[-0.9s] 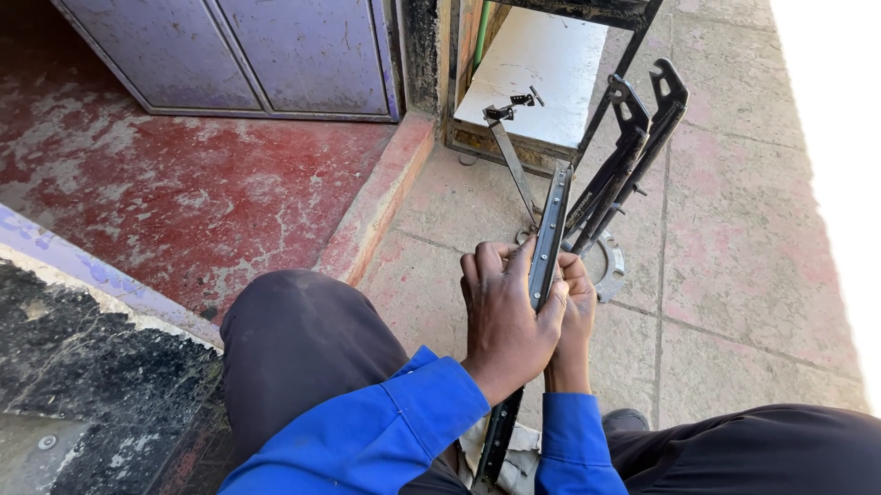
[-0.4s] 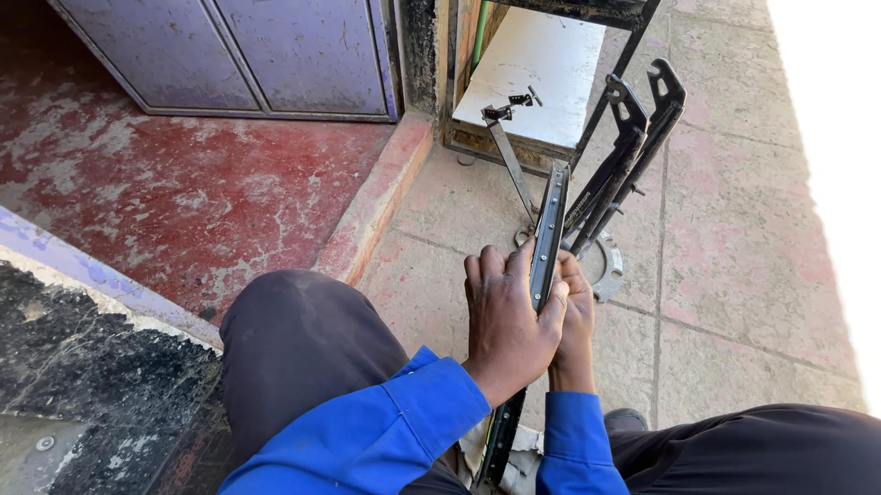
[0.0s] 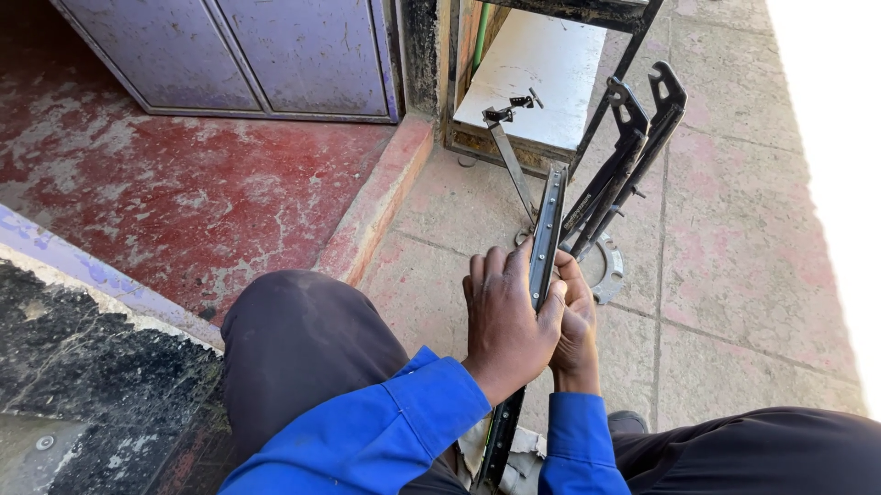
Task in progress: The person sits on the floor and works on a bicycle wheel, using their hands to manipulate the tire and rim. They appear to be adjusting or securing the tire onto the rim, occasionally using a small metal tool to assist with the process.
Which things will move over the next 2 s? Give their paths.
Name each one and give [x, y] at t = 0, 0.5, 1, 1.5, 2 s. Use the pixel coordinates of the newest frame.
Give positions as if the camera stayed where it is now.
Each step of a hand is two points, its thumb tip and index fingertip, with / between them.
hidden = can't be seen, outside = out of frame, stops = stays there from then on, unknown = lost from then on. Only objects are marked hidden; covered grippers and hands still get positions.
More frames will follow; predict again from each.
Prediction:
black bicycle wheel rim: [531, 313] [535, 317] [518, 317] [513, 321] [535, 334]
left hand: [562, 287]/[533, 241] [566, 293]/[537, 245] [532, 250]/[529, 236] [521, 257]/[520, 221] [574, 280]/[536, 223]
right hand: [550, 285]/[545, 260] [551, 263]/[542, 266] [540, 270]/[533, 269] [535, 272]/[526, 272] [568, 264]/[566, 260]

